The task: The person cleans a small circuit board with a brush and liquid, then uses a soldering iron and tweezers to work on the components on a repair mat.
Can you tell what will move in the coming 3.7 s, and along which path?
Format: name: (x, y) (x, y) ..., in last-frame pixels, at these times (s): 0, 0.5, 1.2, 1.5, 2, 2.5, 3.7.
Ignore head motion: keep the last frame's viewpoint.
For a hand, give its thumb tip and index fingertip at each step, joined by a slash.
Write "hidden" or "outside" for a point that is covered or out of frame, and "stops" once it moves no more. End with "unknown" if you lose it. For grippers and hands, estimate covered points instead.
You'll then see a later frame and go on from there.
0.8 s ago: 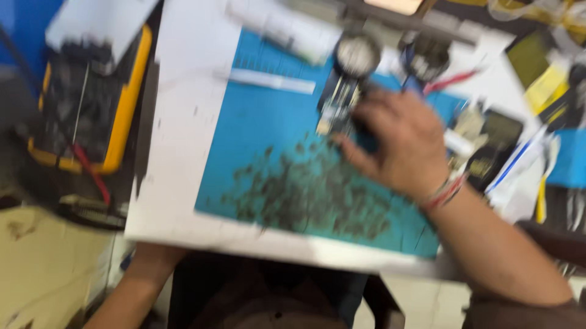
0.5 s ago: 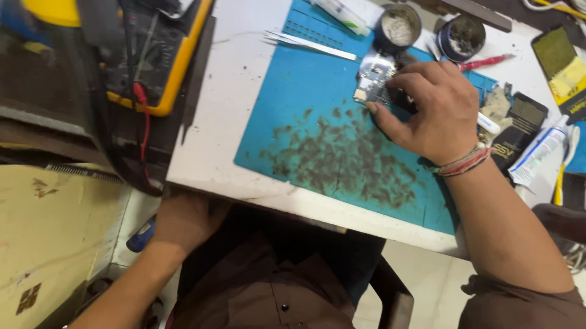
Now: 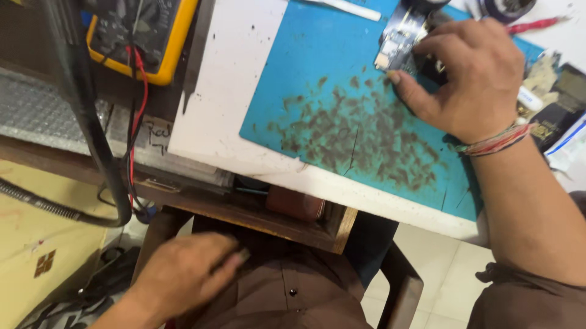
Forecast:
small silver screwdriver: hidden hidden hidden hidden hidden (370, 153) (379, 14)
left hand: (238, 264)/(229, 241) (315, 262)/(298, 206) (313, 220)/(295, 200) (339, 190)/(326, 188) (313, 192)/(319, 186) (352, 167)/(355, 157) (309, 217)/(315, 199)
right hand: (410, 78)/(430, 61) (406, 85)/(429, 64) (408, 89)/(433, 64) (413, 85)/(438, 61) (412, 85)/(434, 62) (409, 79)/(434, 61) (415, 59)/(438, 39)

